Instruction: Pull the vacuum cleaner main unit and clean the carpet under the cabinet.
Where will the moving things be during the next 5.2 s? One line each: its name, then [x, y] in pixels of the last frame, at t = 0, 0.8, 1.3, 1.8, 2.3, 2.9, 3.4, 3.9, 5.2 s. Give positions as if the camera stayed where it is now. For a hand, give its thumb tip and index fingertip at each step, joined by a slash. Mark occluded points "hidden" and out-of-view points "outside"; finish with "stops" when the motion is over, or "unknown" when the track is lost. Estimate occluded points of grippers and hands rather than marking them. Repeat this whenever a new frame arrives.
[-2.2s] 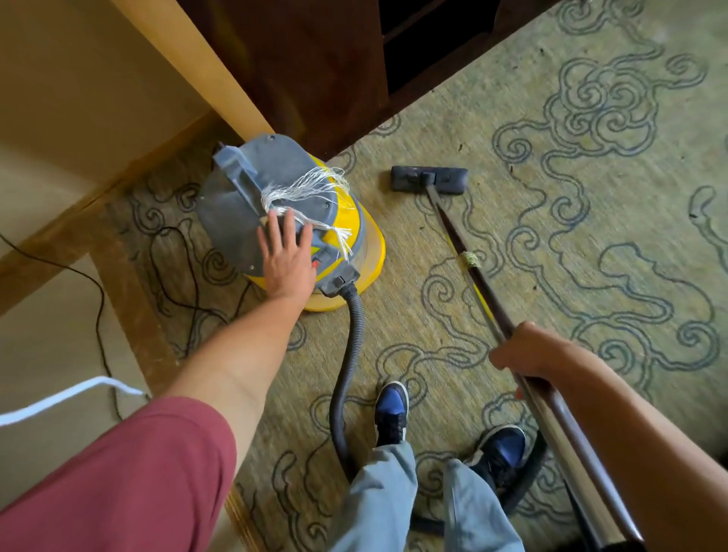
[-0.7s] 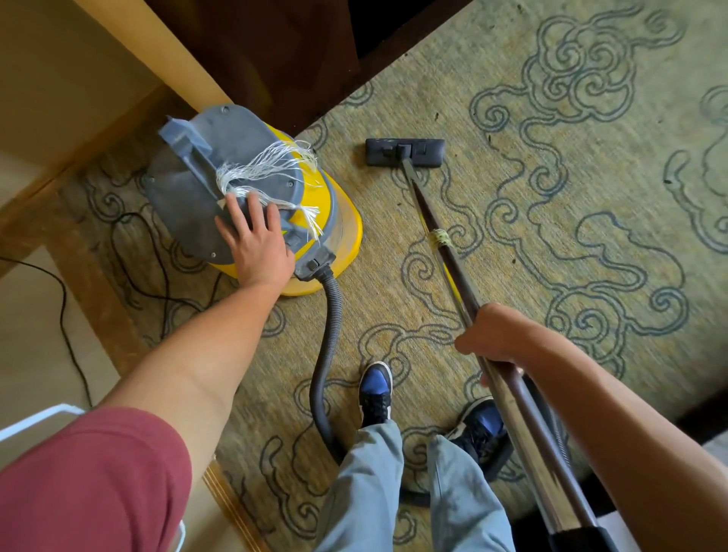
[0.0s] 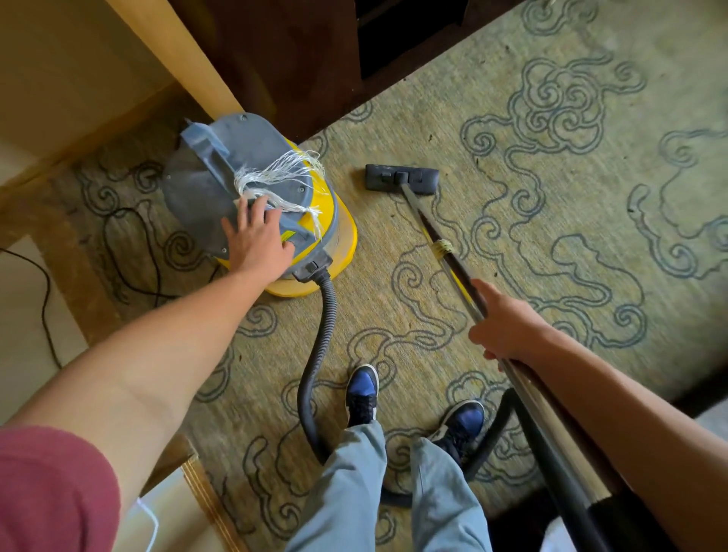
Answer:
yellow and gray vacuum cleaner canister: [259, 205] [259, 205] [259, 205] [259, 205] [259, 205] [246, 193] [244, 191] [242, 201] outside
metal vacuum wand with black floor head and hose: [464, 285] [488, 275] [503, 214] [481, 176] [378, 196] [336, 174] [343, 181] [366, 170] [96, 158]
left hand: [289, 244]/[275, 215] [228, 175]/[205, 159] [207, 131]/[184, 126] [202, 113]/[179, 113] [182, 158]/[161, 150] [225, 159]/[215, 179] [233, 156]/[231, 162] [221, 163]/[224, 179] outside
right hand: [483, 333]/[472, 274] [517, 364]/[503, 279] [529, 286]/[508, 208] [520, 235]/[491, 176] [383, 254]/[390, 203] [343, 227]/[354, 177] [348, 222]/[356, 181] [380, 213]/[377, 165] [113, 193]/[125, 155]

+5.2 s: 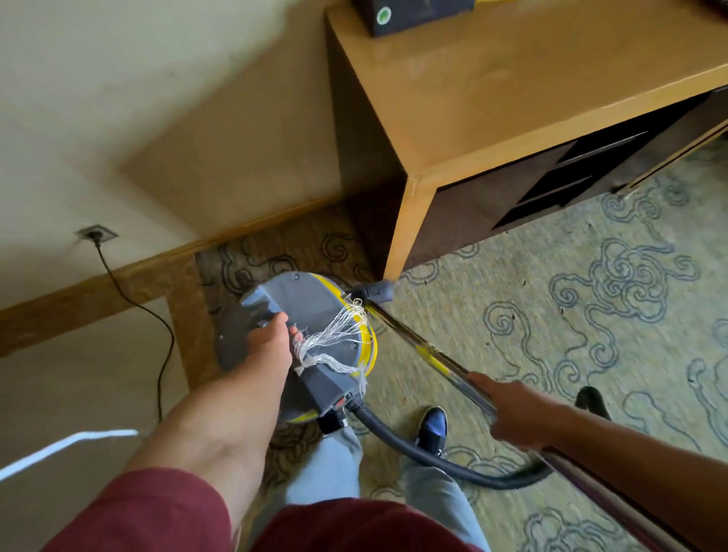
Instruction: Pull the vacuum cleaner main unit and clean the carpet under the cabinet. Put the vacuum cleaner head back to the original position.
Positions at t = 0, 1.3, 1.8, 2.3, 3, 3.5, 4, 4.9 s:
yellow and gray vacuum cleaner canister: [296, 346] [191, 283] [186, 276] [201, 286] stops
metal vacuum wand with black floor head and hose: [453, 376] [310, 233] [282, 224] [269, 197] [268, 161] [212, 92] outside [284, 92]
left hand: [286, 318]/[286, 327] [181, 258]/[177, 262] [169, 250]/[176, 253] [196, 179]/[191, 180] [273, 156]/[281, 136] [198, 114]/[225, 97] outside [287, 118]/[286, 128]
right hand: [498, 425]/[467, 374] [331, 253]/[311, 226] [307, 242]/[287, 217] [292, 204]/[278, 188] [282, 151]/[276, 143] unknown

